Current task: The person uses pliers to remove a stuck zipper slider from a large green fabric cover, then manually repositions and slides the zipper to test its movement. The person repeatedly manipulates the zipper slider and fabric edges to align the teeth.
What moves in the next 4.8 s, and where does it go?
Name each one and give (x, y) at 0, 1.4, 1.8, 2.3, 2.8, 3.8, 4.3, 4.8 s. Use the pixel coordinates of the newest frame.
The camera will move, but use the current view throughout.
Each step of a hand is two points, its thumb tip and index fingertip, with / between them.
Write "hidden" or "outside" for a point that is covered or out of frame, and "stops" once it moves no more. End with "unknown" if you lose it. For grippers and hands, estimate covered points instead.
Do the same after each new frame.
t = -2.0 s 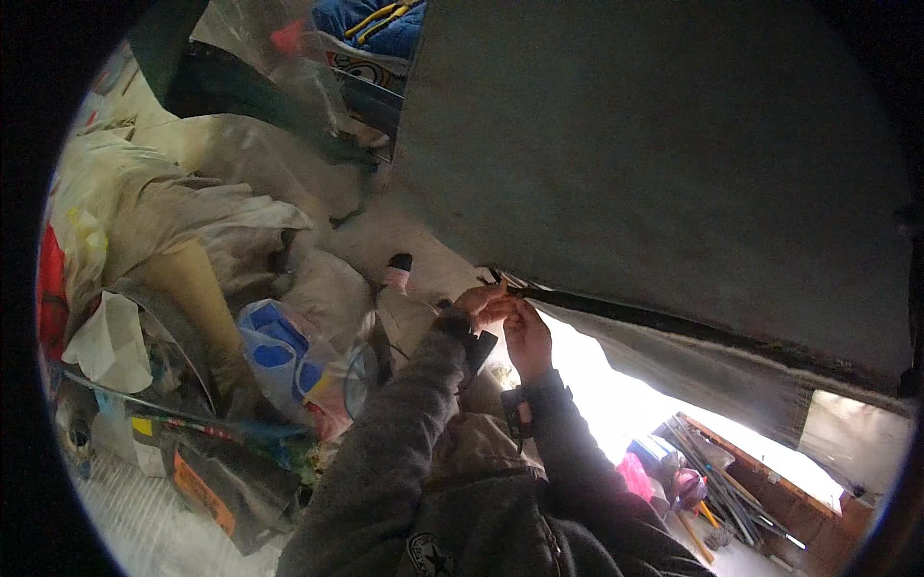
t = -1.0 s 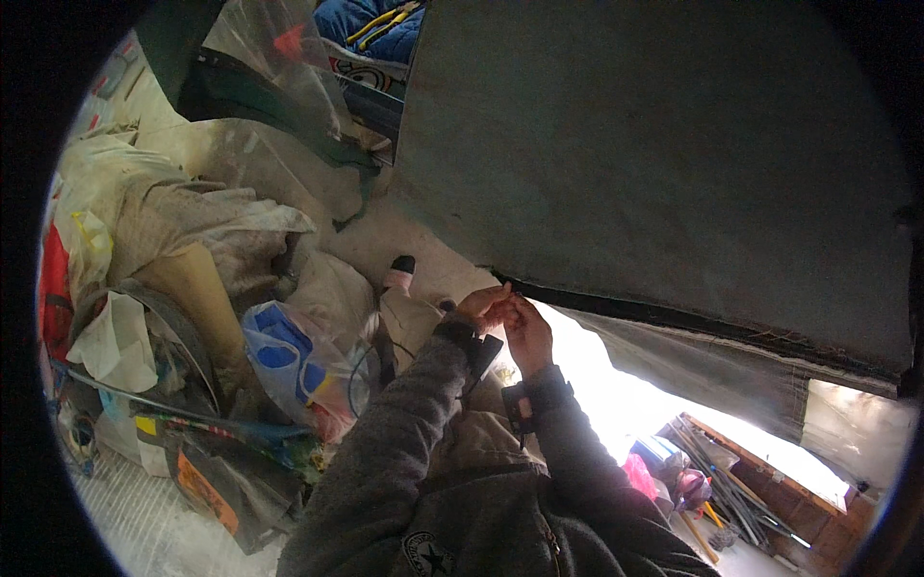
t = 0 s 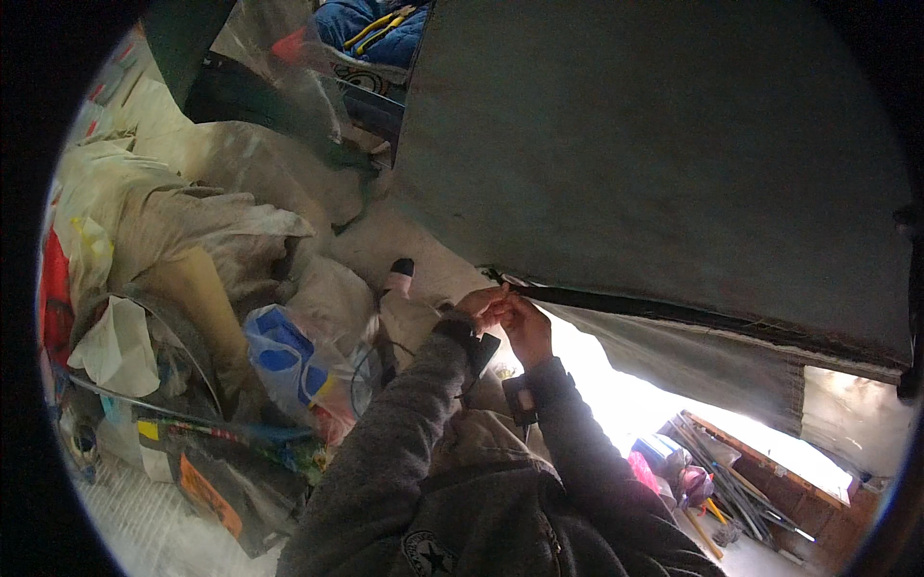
large green fabric cover: (653, 199) (630, 141) (571, 86) (565, 95) (603, 144) (660, 200) (651, 209) (653, 205)
small metal zipper slider: (508, 293) (511, 304) (504, 306) (499, 307) (502, 320) (492, 331) (495, 329) (494, 324)
left hand: (498, 282)/(514, 297) (514, 302)/(515, 297) (513, 303)/(510, 292) (507, 306)/(507, 294) (508, 316)/(506, 306) (489, 328)/(493, 328) (492, 324)/(494, 321) (488, 318)/(492, 317)
right hand: (503, 308)/(505, 294) (512, 307)/(509, 311) (507, 308)/(501, 311) (501, 314)/(495, 311) (504, 325)/(496, 326) (497, 339)/(488, 335) (503, 335)/(493, 332) (497, 329)/(489, 327)

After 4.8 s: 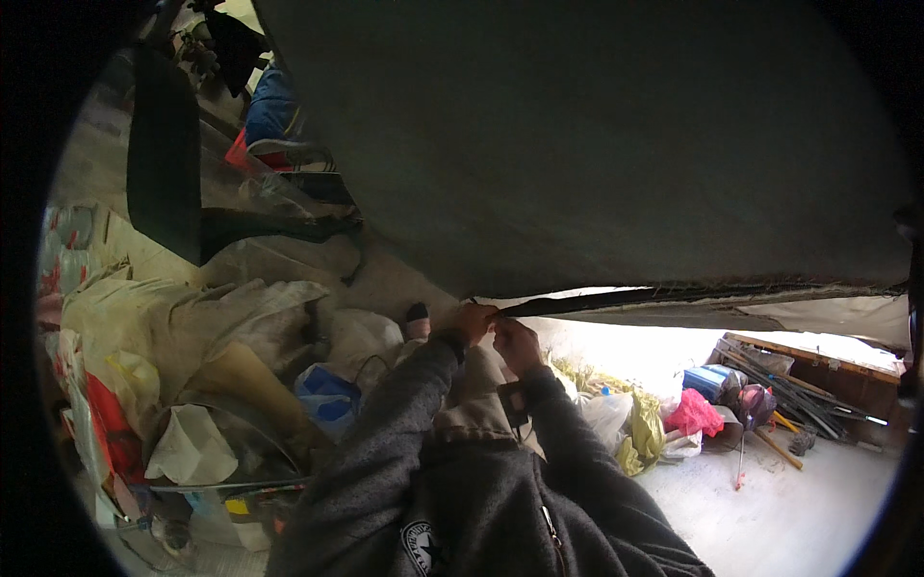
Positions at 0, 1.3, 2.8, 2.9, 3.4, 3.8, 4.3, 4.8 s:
large green fabric cover: (599, 166) (595, 164) (605, 164) (600, 157) (610, 149) (608, 149) (604, 140) (609, 132)
small metal zipper slider: (497, 319) (498, 313) (504, 311) (502, 308) (510, 312) (522, 302) (524, 306) (530, 309)
left hand: (494, 315)/(498, 312) (496, 313)/(497, 317) (503, 311)/(504, 311) (504, 312)/(507, 306) (511, 313)/(516, 311) (516, 303)/(517, 305) (522, 304)/(528, 301) (524, 302)/(527, 301)
right hand: (500, 322)/(493, 323) (502, 329)/(496, 324) (509, 326)/(506, 317) (508, 326)/(503, 317) (520, 319)/(510, 318) (529, 310)/(521, 311) (533, 312)/(519, 310) (541, 312)/(527, 313)

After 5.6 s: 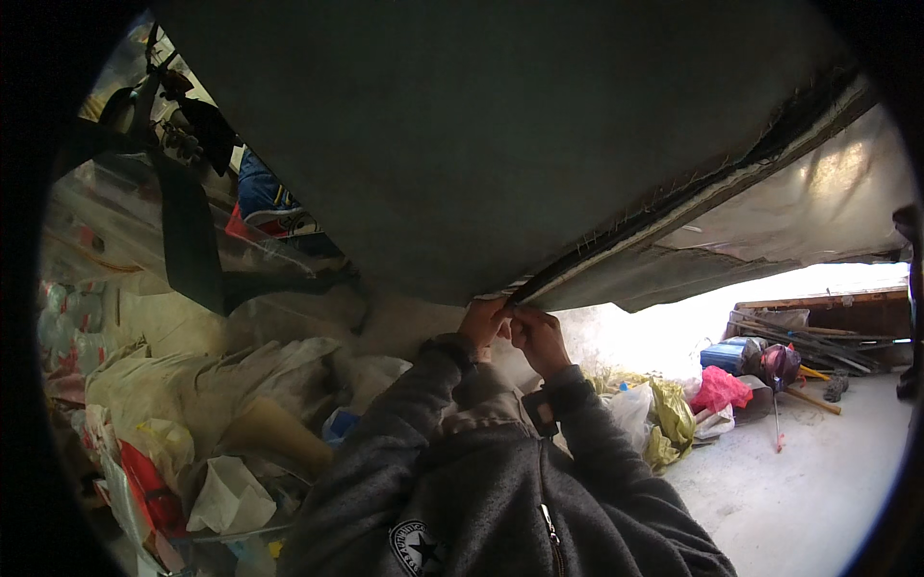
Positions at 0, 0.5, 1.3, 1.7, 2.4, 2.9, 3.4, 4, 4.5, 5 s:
large green fabric cover: (541, 144) (544, 144) (550, 140) (545, 140) (543, 139) (554, 120) (535, 100) (511, 66) (502, 70) (500, 75)
small metal zipper slider: (511, 309) (509, 311) (511, 311) (510, 311) (510, 310) (535, 298) (631, 241) (690, 193) (673, 210) (639, 228)
right hand: (520, 310)/(507, 314) (517, 311)/(505, 317) (519, 315)/(502, 321) (518, 312)/(509, 326) (519, 310)/(504, 320) (541, 300)/(527, 313) (635, 261)/(607, 275) (707, 208)/(672, 231) (685, 223)/(658, 253) (649, 236)/(626, 266)

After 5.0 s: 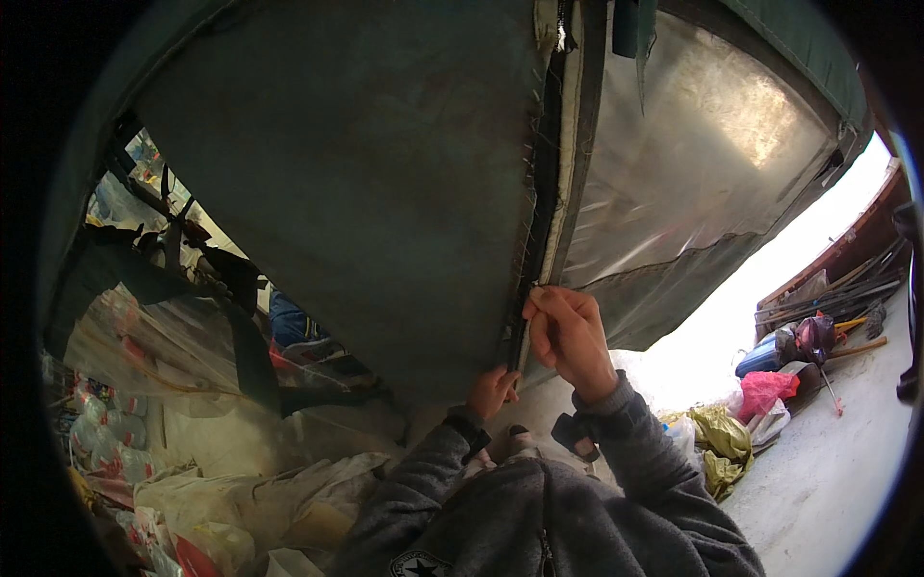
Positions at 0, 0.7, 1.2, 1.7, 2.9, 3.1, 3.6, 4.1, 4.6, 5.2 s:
large green fabric cover: (448, 199) (454, 203) (455, 236) (440, 229) (442, 218) (449, 218) (448, 223) (458, 230) (445, 253) (432, 255)
small metal zipper slider: (536, 286) (545, 253) (538, 235) (538, 235) (533, 219) (535, 228) (538, 246) (518, 318) (507, 346) (503, 361)
left hand: (515, 372)/(515, 378) (515, 375)/(516, 380) (500, 370)/(505, 367) (490, 361)/(492, 355) (492, 359)/(492, 356) (492, 358)/(492, 355) (491, 357)/(490, 353) (490, 356)/(489, 354) (501, 354)/(500, 349) (499, 347)/(498, 343)
right hand: (541, 289)/(532, 315) (554, 257)/(532, 284) (575, 299)/(560, 321) (570, 331)/(559, 349) (542, 222)/(536, 247) (544, 232)/(540, 257) (548, 247)/(551, 279) (525, 319)/(529, 338) (513, 346)/(517, 361) (505, 361)/(507, 372)

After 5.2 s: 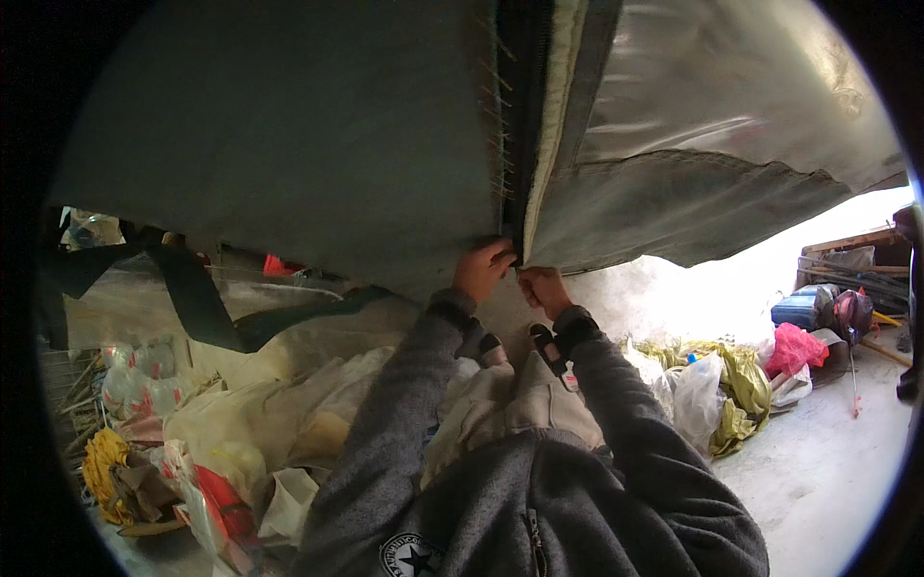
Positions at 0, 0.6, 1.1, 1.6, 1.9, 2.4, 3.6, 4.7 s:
large green fabric cover: (426, 137) (360, 119) (392, 121) (415, 107) (430, 101) (404, 104) (399, 75) (425, 115)
left hand: (512, 254)/(512, 249) (502, 245)/(500, 245) (500, 249)/(499, 242) (508, 265)/(506, 259) (505, 269)/(506, 264) (477, 268)/(481, 260) (475, 220)/(497, 196) (473, 264)/(488, 248)
right hand: (521, 269)/(522, 283) (514, 270)/(514, 279) (545, 303)/(539, 307) (591, 312)/(586, 316) (582, 314)/(577, 317) (590, 313)/(583, 314) (570, 305)/(563, 309) (569, 308)/(563, 313)

